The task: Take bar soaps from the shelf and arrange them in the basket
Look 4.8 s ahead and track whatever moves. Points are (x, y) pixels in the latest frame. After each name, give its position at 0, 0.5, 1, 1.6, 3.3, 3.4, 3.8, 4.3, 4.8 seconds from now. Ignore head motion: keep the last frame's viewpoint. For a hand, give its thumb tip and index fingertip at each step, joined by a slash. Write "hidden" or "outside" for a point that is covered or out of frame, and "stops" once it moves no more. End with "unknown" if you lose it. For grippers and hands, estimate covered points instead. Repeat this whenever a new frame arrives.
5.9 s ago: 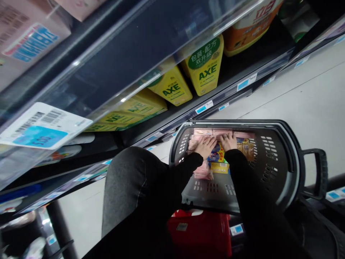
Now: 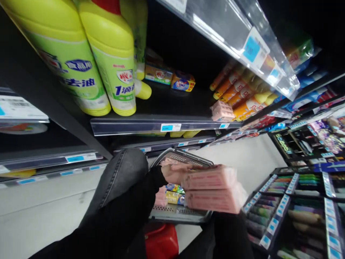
stack of pink wrapped bar soaps: (208, 160) (212, 191) (196, 186) (181, 175) stops
left hand: (177, 166)/(200, 170) (197, 173)/(208, 180) (192, 167)/(190, 168) (183, 171)/(183, 170) (185, 177)/(183, 176) (185, 177)/(183, 176) (186, 177)/(184, 177) (184, 178)/(183, 177) (177, 183)/(176, 175)

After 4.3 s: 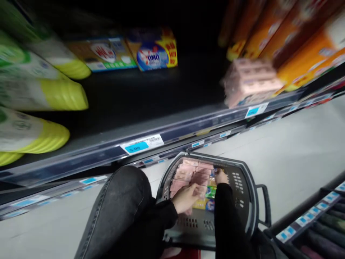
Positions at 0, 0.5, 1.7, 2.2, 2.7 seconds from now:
stack of pink wrapped bar soaps: (251, 81) (244, 87) hidden outside hidden
left hand: (201, 195)/(200, 190) (191, 201)/(191, 187) (194, 201)/(194, 187) (193, 202)/(193, 189) (194, 203)/(193, 191)
right hand: (219, 168)/(218, 169) (250, 101)/(251, 63) unknown

